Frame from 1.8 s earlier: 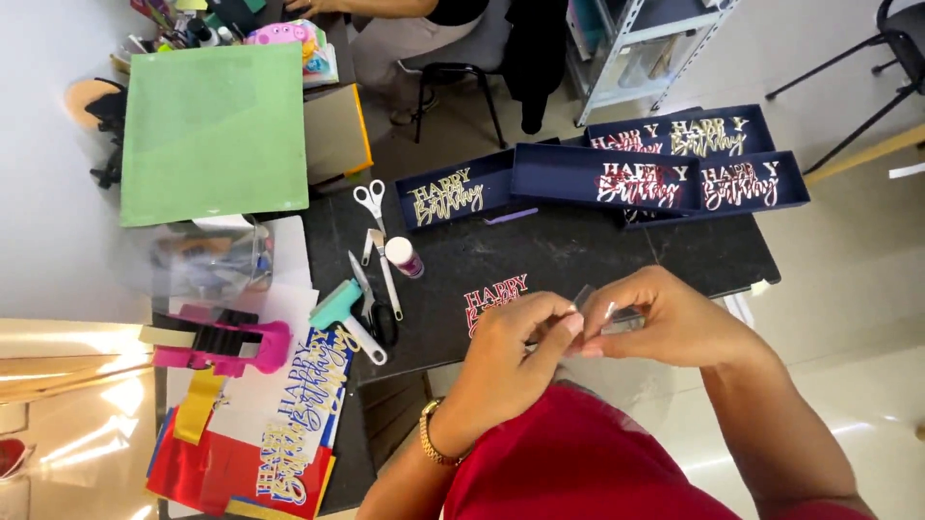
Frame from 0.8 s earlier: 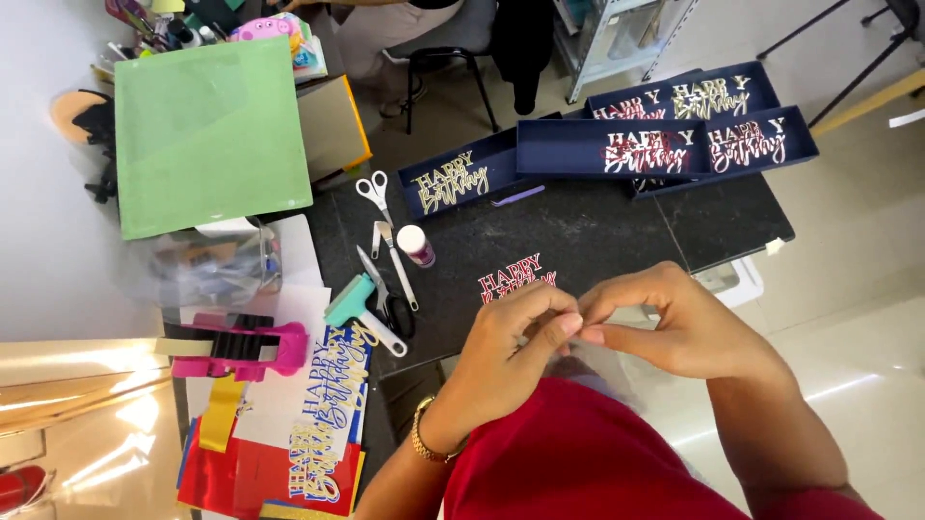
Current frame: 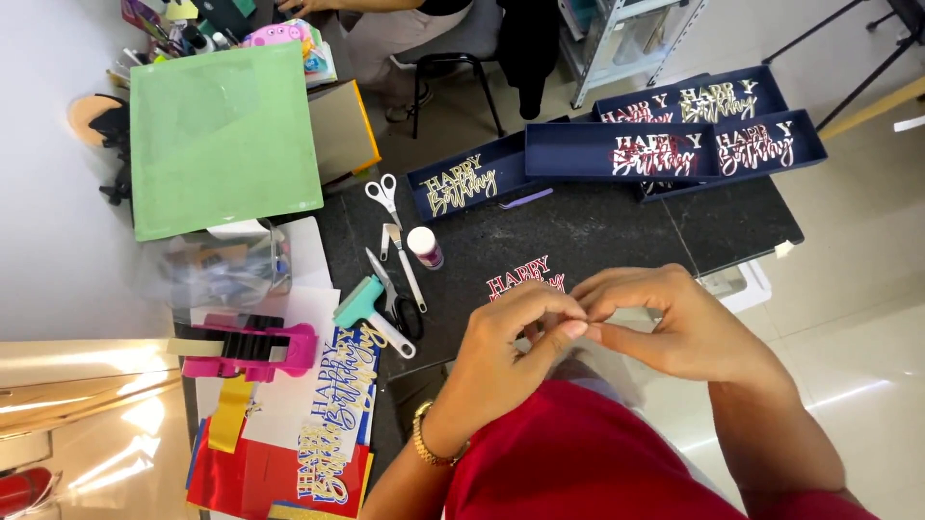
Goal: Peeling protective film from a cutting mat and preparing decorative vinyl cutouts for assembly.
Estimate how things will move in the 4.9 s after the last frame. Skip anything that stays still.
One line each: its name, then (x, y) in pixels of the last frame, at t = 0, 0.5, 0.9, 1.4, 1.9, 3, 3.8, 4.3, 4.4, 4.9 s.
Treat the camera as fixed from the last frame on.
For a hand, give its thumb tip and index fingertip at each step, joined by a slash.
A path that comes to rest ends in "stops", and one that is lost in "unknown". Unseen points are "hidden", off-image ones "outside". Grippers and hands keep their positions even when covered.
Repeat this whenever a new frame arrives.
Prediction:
left hand: (583, 321)/(587, 318) (572, 321)/(572, 308) (574, 324)/(582, 315) (573, 321)/(580, 308) (570, 317)/(575, 312) (586, 319)/(586, 309) (575, 334)/(575, 331) (566, 333)/(566, 333) (566, 328)/(564, 323) (584, 330)/(571, 275)
right hand: (584, 333)/(577, 344) (594, 307)/(573, 308) (585, 319)/(575, 319) (586, 308)/(579, 316) (585, 318)/(581, 323) (597, 318)/(588, 311) (594, 340)/(588, 338) (591, 341)/(580, 330) (593, 341)/(584, 332) (587, 340)/(583, 338)

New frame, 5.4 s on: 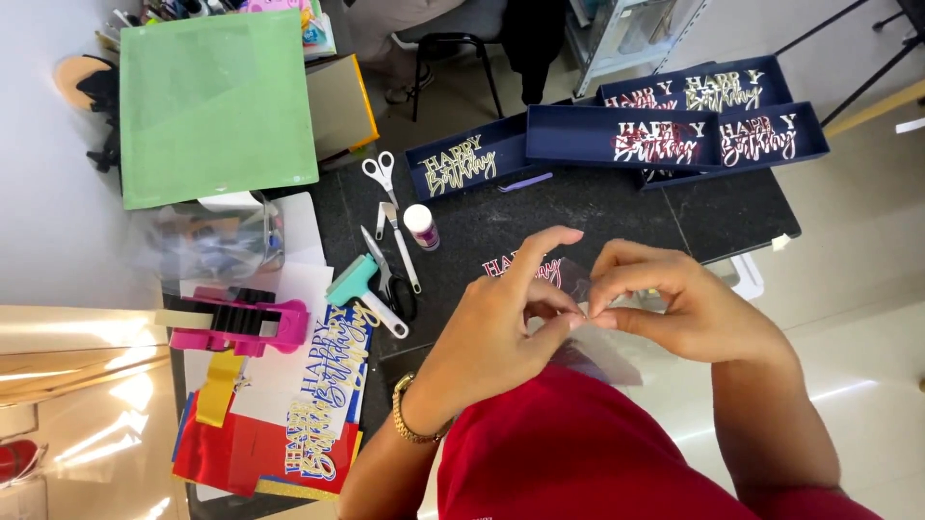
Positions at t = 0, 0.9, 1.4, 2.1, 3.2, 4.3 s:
clear plastic sheet: (588, 324) (579, 314) (574, 306) (566, 309) (563, 293) (593, 314)
left hand: (576, 321)/(580, 242) (570, 313)/(574, 235) (555, 302)/(572, 284) (555, 299)/(566, 278) (551, 332)/(562, 244) (589, 320)/(612, 251)
right hand: (597, 321)/(589, 323) (589, 297)/(578, 293) (588, 306)/(573, 286) (580, 318)/(574, 313) (612, 314)/(598, 320) (603, 316)/(608, 292)

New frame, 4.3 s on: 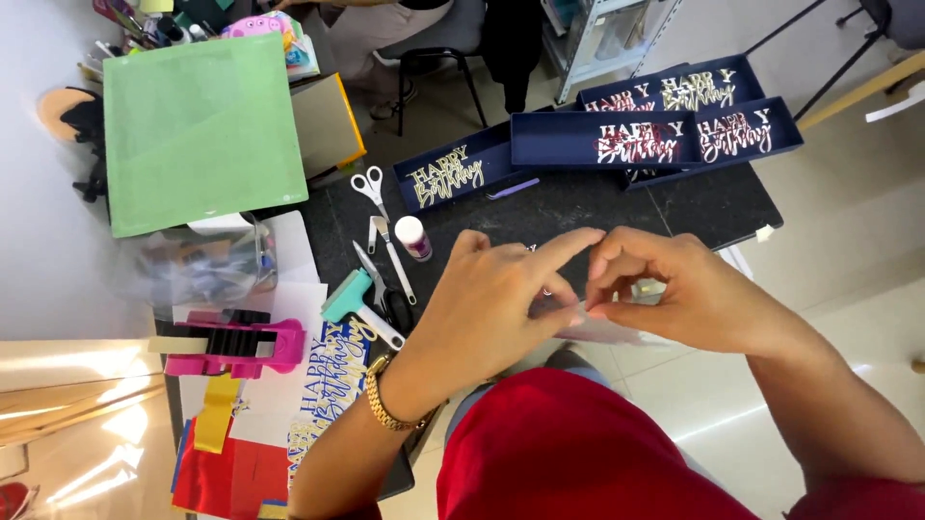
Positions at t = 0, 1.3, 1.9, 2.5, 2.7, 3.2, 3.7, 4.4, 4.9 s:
clear plastic sheet: (585, 311) (612, 316) (602, 324) (587, 306) (565, 312) (571, 322) (574, 316) (567, 314) (583, 310)
left hand: (582, 317)/(599, 247) (593, 332)/(598, 301) (597, 321)/(602, 312) (574, 320)/(604, 304) (611, 322)/(605, 316) (598, 310)/(598, 321) (600, 303)/(607, 313) (607, 302)/(607, 308) (617, 315)/(613, 329)
right hand: (595, 312)/(598, 288) (608, 303)/(595, 295) (629, 306)/(613, 301) (642, 304)/(628, 295) (630, 305)/(615, 299) (626, 313)/(610, 285) (624, 316)/(616, 294) (623, 314)/(614, 304) (647, 328)/(631, 298)

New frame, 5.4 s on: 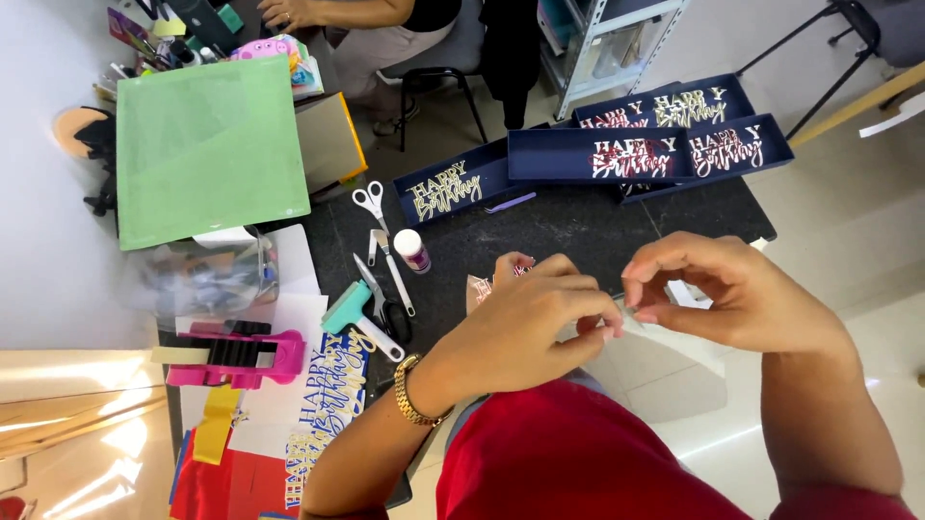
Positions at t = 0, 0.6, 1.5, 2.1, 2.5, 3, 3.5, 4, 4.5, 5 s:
clear plastic sheet: (578, 321) (561, 315) (534, 270) (548, 287) (543, 290) (549, 308) (566, 319) (571, 312) (564, 299) (545, 286)
left hand: (611, 333)/(613, 344) (606, 314)/(596, 321) (548, 246)/(572, 281) (584, 268)/(585, 286) (584, 273)/(576, 300) (578, 276)/(579, 304) (578, 289)/(579, 319) (599, 292)/(594, 322) (578, 291)/(596, 323) (567, 272)/(582, 291)
right hand: (645, 314)/(624, 281) (621, 320)/(606, 283) (612, 269)/(607, 265) (618, 281)/(605, 280) (612, 286)/(606, 284) (613, 282)/(614, 286) (616, 289)/(622, 300) (621, 307)/(618, 302) (639, 301)/(648, 283) (588, 265)/(608, 268)

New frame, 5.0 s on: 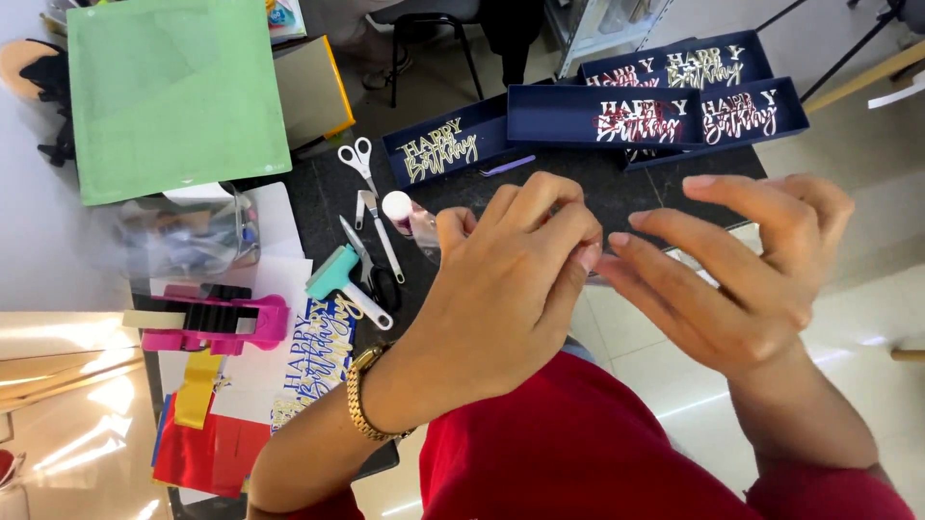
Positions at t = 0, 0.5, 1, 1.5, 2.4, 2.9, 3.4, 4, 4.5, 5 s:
clear plastic sheet: (546, 260) (535, 253) (529, 220) (536, 173) (541, 190) (606, 176) (656, 179) (659, 188) (676, 182) (690, 179)
left hand: (572, 245)/(587, 268) (554, 234)/(568, 253) (536, 212)/(550, 218) (454, 186)/(472, 195) (515, 226)/(524, 228) (610, 170)/(623, 161) (684, 164)/(675, 171) (689, 161)/(689, 163) (691, 161)/(696, 165) (689, 166)/(694, 172)
right hand: (596, 237)/(617, 242) (593, 219)/(591, 237) (632, 222)/(644, 224) (665, 163)/(666, 161) (562, 119)/(560, 119) (642, 134)/(617, 115) (688, 160)/(680, 158) (690, 162)/(666, 144) (705, 164)/(691, 137) (727, 167)/(725, 137)

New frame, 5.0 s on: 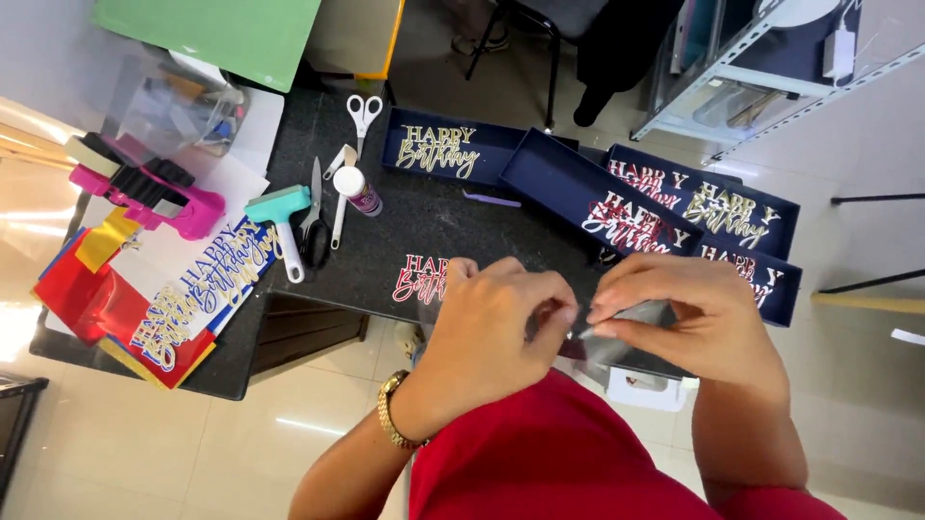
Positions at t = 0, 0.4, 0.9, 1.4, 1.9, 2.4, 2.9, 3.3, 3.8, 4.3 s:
clear plastic sheet: (556, 325) (557, 313) (569, 326) (568, 327) (568, 329) (610, 299) (628, 295) (637, 300) (643, 288) (605, 318)
left hand: (564, 313)/(570, 320) (563, 303)/(579, 292) (570, 319)/(599, 289) (560, 314)/(589, 277) (556, 307)/(579, 261) (562, 302)/(590, 248) (603, 343)/(590, 235) (596, 350)/(598, 226) (537, 294)/(557, 281) (585, 319)/(597, 306)
right hand: (595, 335)/(598, 309) (623, 306)/(609, 289) (632, 311)/(626, 306) (629, 318)/(623, 308) (629, 328)/(616, 320) (843, 305)/(671, 238) (654, 343)/(651, 316) (681, 299)/(678, 286) (822, 266)/(912, 269) (599, 317)/(601, 302)

